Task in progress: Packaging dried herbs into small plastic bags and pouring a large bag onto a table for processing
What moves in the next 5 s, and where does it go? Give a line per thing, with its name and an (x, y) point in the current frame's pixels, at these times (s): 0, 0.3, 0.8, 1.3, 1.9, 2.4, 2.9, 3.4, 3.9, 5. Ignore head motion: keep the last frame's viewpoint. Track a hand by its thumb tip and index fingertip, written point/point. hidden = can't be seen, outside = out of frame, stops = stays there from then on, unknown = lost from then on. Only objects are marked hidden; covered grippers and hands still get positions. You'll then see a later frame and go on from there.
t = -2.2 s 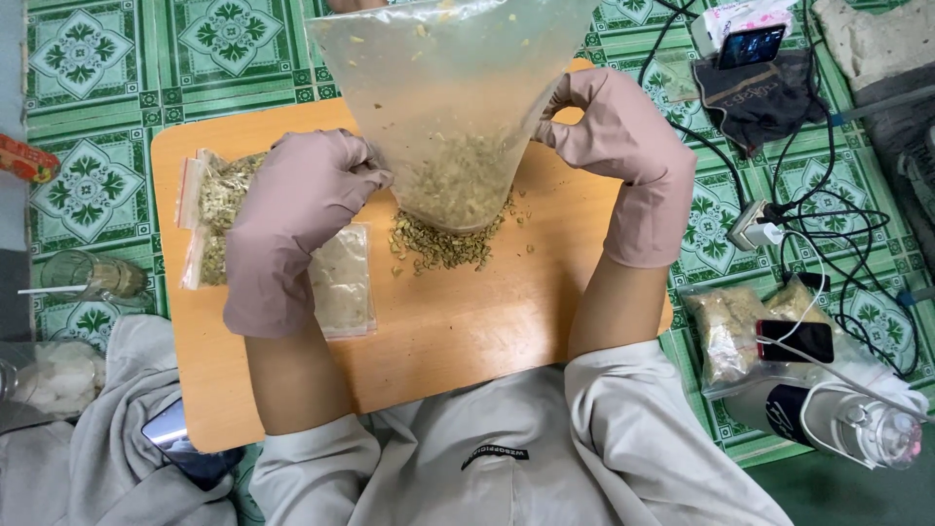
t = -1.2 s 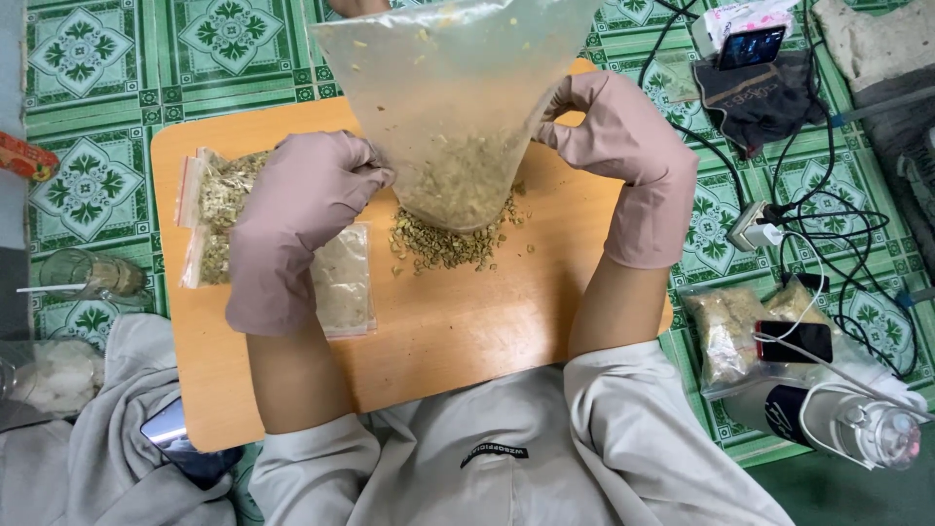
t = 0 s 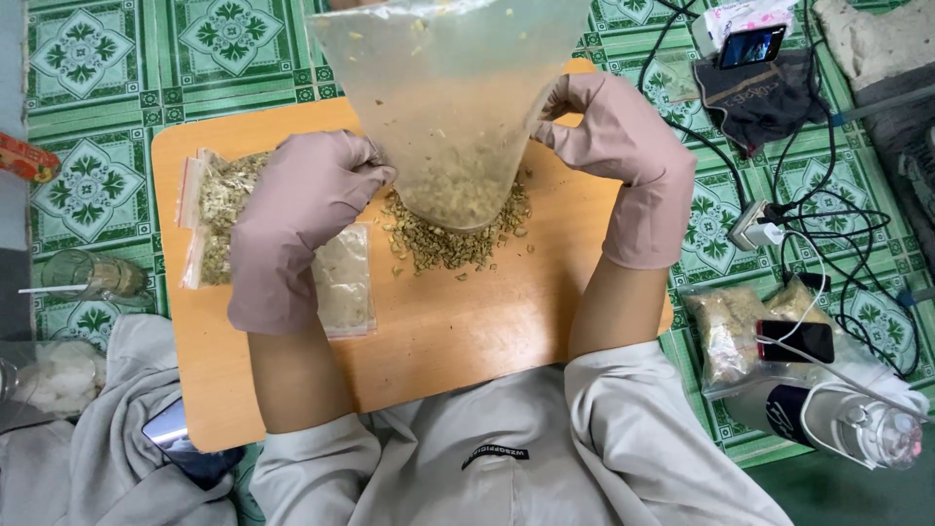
large clear plastic bag: (450, 102) (454, 104) (449, 102) (452, 108) (445, 101) (450, 102) (448, 102) (451, 99) (450, 94) (448, 82)
left hand: (381, 175)/(375, 174) (381, 180)/(378, 179) (379, 175)/(372, 175) (376, 179)/(375, 177) (383, 188)/(378, 184) (386, 184)/(381, 175) (385, 196)/(384, 185) (386, 188)/(383, 182) stops
right hand: (537, 134)/(541, 127) (543, 137)/(544, 128) (542, 131)/(546, 123) (544, 142)/(544, 131) (537, 151)/(545, 137) (531, 146)/(531, 131) (537, 160)/(542, 144) (538, 150)/(541, 142) stops

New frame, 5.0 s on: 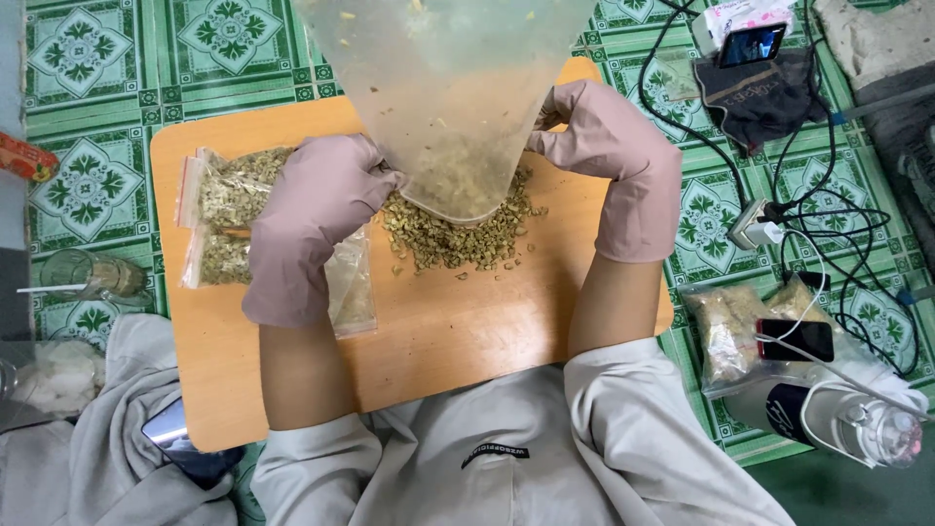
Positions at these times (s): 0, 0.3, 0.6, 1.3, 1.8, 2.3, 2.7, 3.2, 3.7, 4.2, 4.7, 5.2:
large clear plastic bag: (449, 82) (449, 79) (450, 77) (450, 77) (451, 69) (420, 59) (453, 65) (457, 52) (455, 46) (453, 44) (421, 48) (425, 50)
left hand: (389, 180)/(387, 176) (388, 179)/(380, 178) (387, 175)/(385, 171) (390, 171)/(385, 166) (384, 154)/(381, 156) (445, 143)/(409, 168) (396, 102)/(391, 95) (403, 84)/(403, 85) (379, 77)/(381, 66) (387, 83)/(389, 77) (363, 69)/(362, 74) (389, 76)/(379, 86)
right hand: (539, 142)/(537, 136) (537, 142)/(541, 132) (535, 139)/(542, 132) (529, 138)/(532, 125) (539, 125)/(541, 115) (471, 134)/(469, 107) (515, 94)/(525, 85) (465, 103)/(472, 77) (500, 86)/(506, 25) (516, 85)/(527, 69) (537, 71)/(537, 63) (534, 81)/(530, 73)

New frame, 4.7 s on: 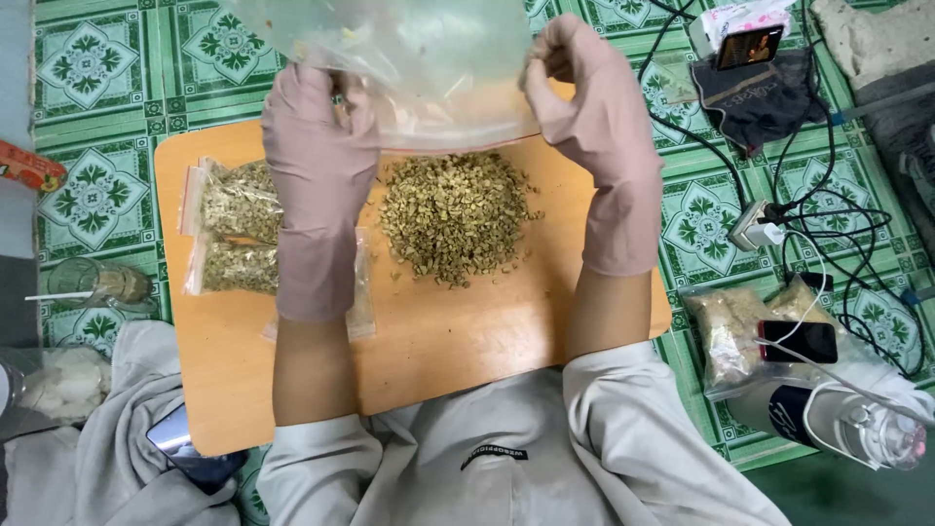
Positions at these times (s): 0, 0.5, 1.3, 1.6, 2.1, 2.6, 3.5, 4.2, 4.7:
large clear plastic bag: (412, 56) (415, 58) (436, 78) (472, 89) (637, 78) (679, 253) stops
small empty zip bag: (333, 289) (333, 289) (333, 289) (333, 289) (333, 289) (333, 289) (319, 301) (483, 143) (413, 148)
left hand: (357, 75)/(357, 81) (383, 82)/(374, 92) (403, 149)/(402, 120) (387, 131)/(379, 138) (347, 104)/(355, 97) (311, 285)/(286, 258) (257, 367)/(257, 331) (373, 202)/(356, 230) (421, 223)/(392, 213)
right hand: (529, 77)/(529, 69) (526, 86)/(522, 78) (549, 59)/(531, 18) (563, 19)/(540, 10) (782, 42)/(766, 31) (672, 286)/(687, 294) (546, 257)/(543, 236) (413, 251)/(416, 198) (408, 216)/(410, 181)

